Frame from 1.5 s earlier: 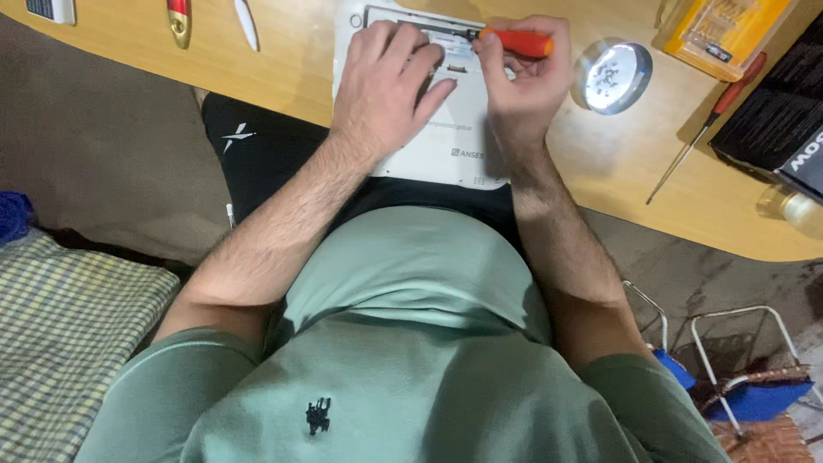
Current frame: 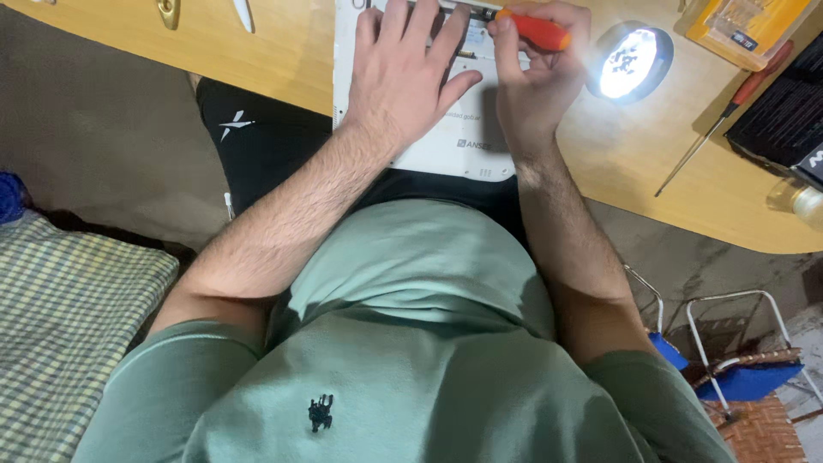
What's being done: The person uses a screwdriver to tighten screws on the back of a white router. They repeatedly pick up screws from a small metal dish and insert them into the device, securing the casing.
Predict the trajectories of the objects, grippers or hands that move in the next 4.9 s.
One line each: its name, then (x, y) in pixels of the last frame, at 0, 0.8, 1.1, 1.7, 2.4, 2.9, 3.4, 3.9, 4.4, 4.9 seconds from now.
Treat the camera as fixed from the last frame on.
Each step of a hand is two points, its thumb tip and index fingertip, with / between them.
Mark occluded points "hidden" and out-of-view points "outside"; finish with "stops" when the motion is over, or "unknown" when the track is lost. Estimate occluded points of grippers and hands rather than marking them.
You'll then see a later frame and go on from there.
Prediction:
orange-handled screwdriver: (527, 30) (513, 24) (475, 11) (477, 4) (480, 8) (480, 7) (469, 10) (478, 6) stops
right hand: (504, 19)/(527, 19) (494, 19)/(510, 11) (491, 21)/(486, 16) (473, 1)/outside outside/(534, 8) (459, 1)/(518, 19) outside (474, 1)/(521, 25) outside/(521, 13) outside/(507, 14)

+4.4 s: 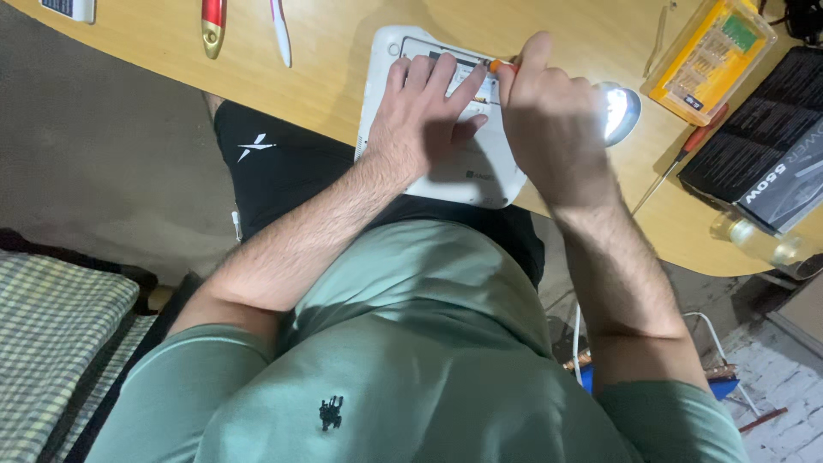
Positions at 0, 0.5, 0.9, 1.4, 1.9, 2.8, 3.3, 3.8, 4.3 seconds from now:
orange-handled screwdriver: (500, 66) (498, 65) (500, 62) (500, 61) (563, 159) (648, 145) (654, 145) (659, 152) (510, 76)
left hand: (477, 116)/(477, 65) (480, 118)/(480, 62) (485, 115)/(479, 62) (484, 114)/(477, 60) (480, 116)/(476, 57) (426, 118)/(378, 39) (431, 114)/(388, 40) (424, 115)/(385, 43) (411, 115)/(389, 74)
right hand: (504, 59)/(540, 75) (512, 55)/(525, 74) (500, 58)/(524, 64) (497, 54)/(511, 71) (549, 156)/(566, 147) (650, 137)/(656, 142) (653, 139)/(659, 143) (662, 146)/(663, 146) (488, 75)/(511, 64)

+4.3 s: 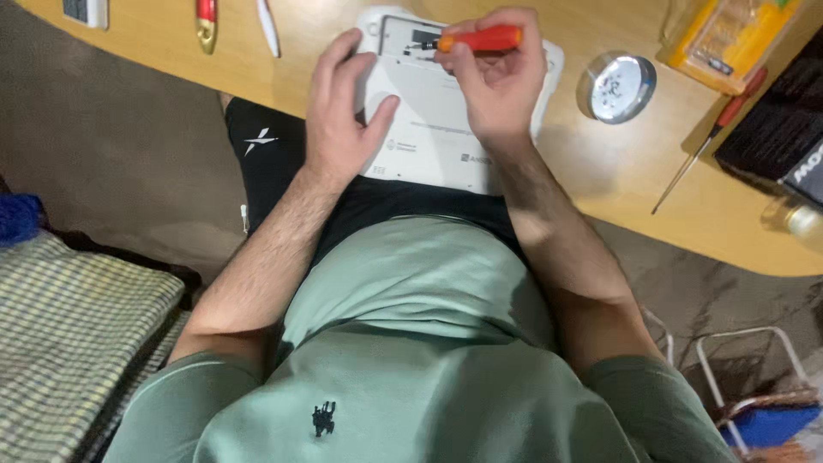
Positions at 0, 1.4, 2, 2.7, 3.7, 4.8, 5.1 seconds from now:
orange-handled screwdriver: (478, 40) (433, 28) (431, 25) (436, 25) (439, 27) (440, 26) (433, 28)
left hand: (395, 96)/(368, 54) (399, 91)/(391, 42) (400, 94)/(394, 38) (398, 93)/(387, 39) (399, 94)/(388, 43) (409, 92)/(383, 34) (407, 92)/(384, 37)
right hand: (456, 41)/(478, 27) (411, 30)/(429, 17) (410, 27)/(429, 16) (417, 26)/(435, 18) (419, 28)/(437, 21) (421, 25)/(437, 17) (414, 28)/(431, 18)

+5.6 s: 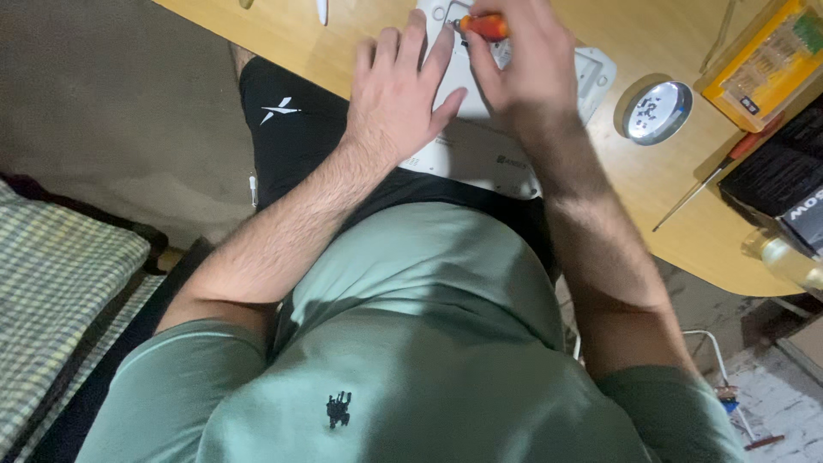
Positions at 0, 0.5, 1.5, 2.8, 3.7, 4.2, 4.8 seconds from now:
orange-handled screwdriver: (484, 26) (457, 35) (475, 26) (476, 27) (478, 26) (488, 25) (479, 29)
right hand: (475, 31)/(475, 17) (460, 44)/(485, 31) (480, 18)/(519, 28) (477, 13)/(521, 33) (475, 19)/(505, 24) (478, 5)/(507, 20) (473, 28)/(492, 26)

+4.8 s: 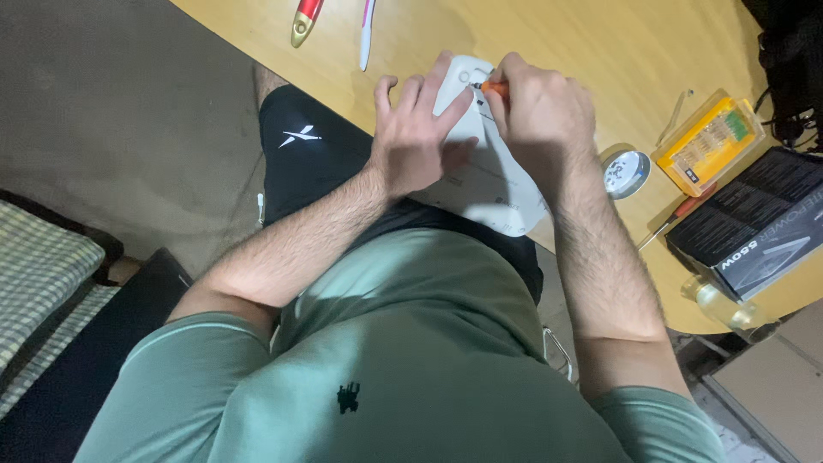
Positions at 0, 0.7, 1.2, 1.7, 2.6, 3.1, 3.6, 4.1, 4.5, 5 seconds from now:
orange-handled screwdriver: (494, 89) (503, 96) (549, 231) (642, 221) (652, 210) (659, 214) (643, 208) (648, 210) stops
left hand: (474, 131)/(466, 93) (473, 136)/(467, 82) (474, 130)/(465, 79) (512, 199)/(536, 149) (522, 208)/(544, 161) (519, 208)/(543, 161) (535, 213)/(550, 165) stops
right hand: (490, 87)/(504, 88) (501, 95)/(511, 89) (539, 226)/(546, 227) (625, 211)/(645, 215) (644, 198)/(655, 203) (655, 202)/(662, 208) (635, 195)/(648, 199) (640, 196)/(651, 201) (639, 194)/(646, 202) (640, 194)/(644, 205)

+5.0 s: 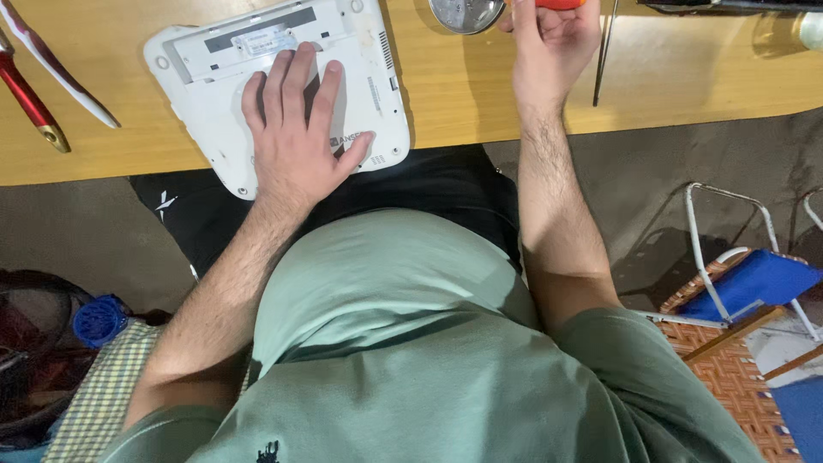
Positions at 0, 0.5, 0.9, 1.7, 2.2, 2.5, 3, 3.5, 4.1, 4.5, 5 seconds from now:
orange-handled screwdriver: (556, 3) (557, 6) (557, 2) outside outside outside (360, 3) (357, 5) (379, 5) (327, 11) (325, 14)
left hand: (372, 127)/(333, 64) (373, 127)/(334, 65) (373, 128)/(333, 66) (377, 133)/(334, 62) (314, 64)/(272, 20) (289, 46)/(285, 42) (284, 43)/(283, 58) (282, 44)/(279, 60) (297, 83)/(282, 80) (301, 102)/(276, 65) (299, 101)/(274, 68)
right hand: outside outside outside outside outside outside outside (330, 2)/outside outside (305, 25)/(309, 4) (300, 22)/(311, 6)

